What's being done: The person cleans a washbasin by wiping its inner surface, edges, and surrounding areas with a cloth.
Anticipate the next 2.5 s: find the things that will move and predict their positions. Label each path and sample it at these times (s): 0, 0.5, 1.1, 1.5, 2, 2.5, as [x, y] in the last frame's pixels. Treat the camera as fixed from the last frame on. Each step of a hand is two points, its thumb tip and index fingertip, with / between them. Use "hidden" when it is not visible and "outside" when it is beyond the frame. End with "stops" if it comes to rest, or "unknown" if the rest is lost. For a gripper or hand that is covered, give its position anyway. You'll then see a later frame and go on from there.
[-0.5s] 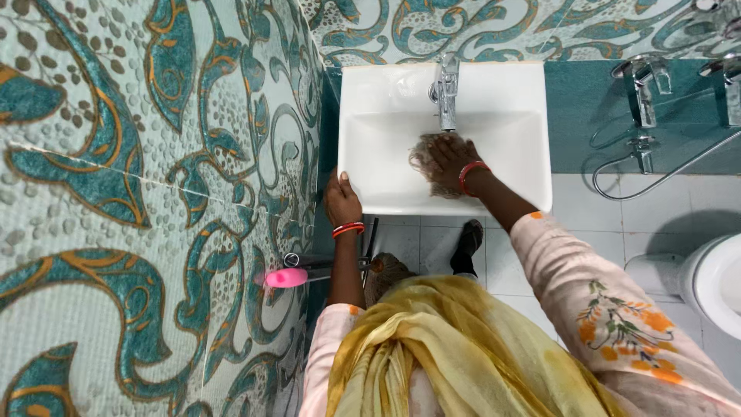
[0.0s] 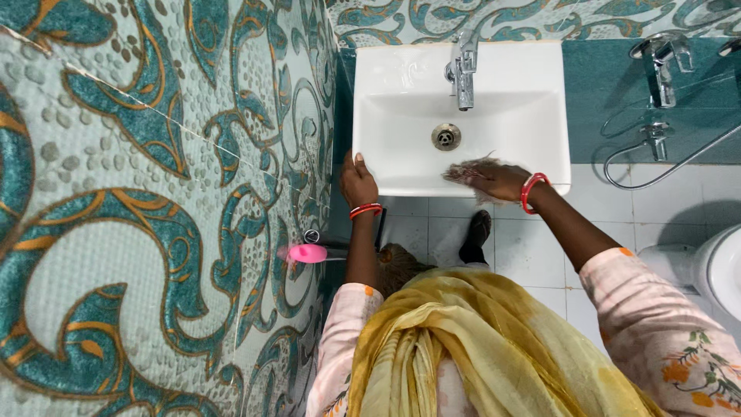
grey-brown cleaning cloth: [475, 176] [435, 151] [416, 140] [362, 155] [361, 120] [444, 176]
left hand: [358, 153]/[353, 147] [352, 154]/[349, 149] [362, 173]/[337, 177] [371, 194]/[344, 195] [371, 195]/[348, 196] [366, 179]/[346, 176]
right hand: [465, 181]/[467, 166] [436, 173]/[430, 147] [415, 160]/[410, 128] [370, 171]/[348, 156] [371, 150]/[354, 120] [465, 184]/[442, 172]

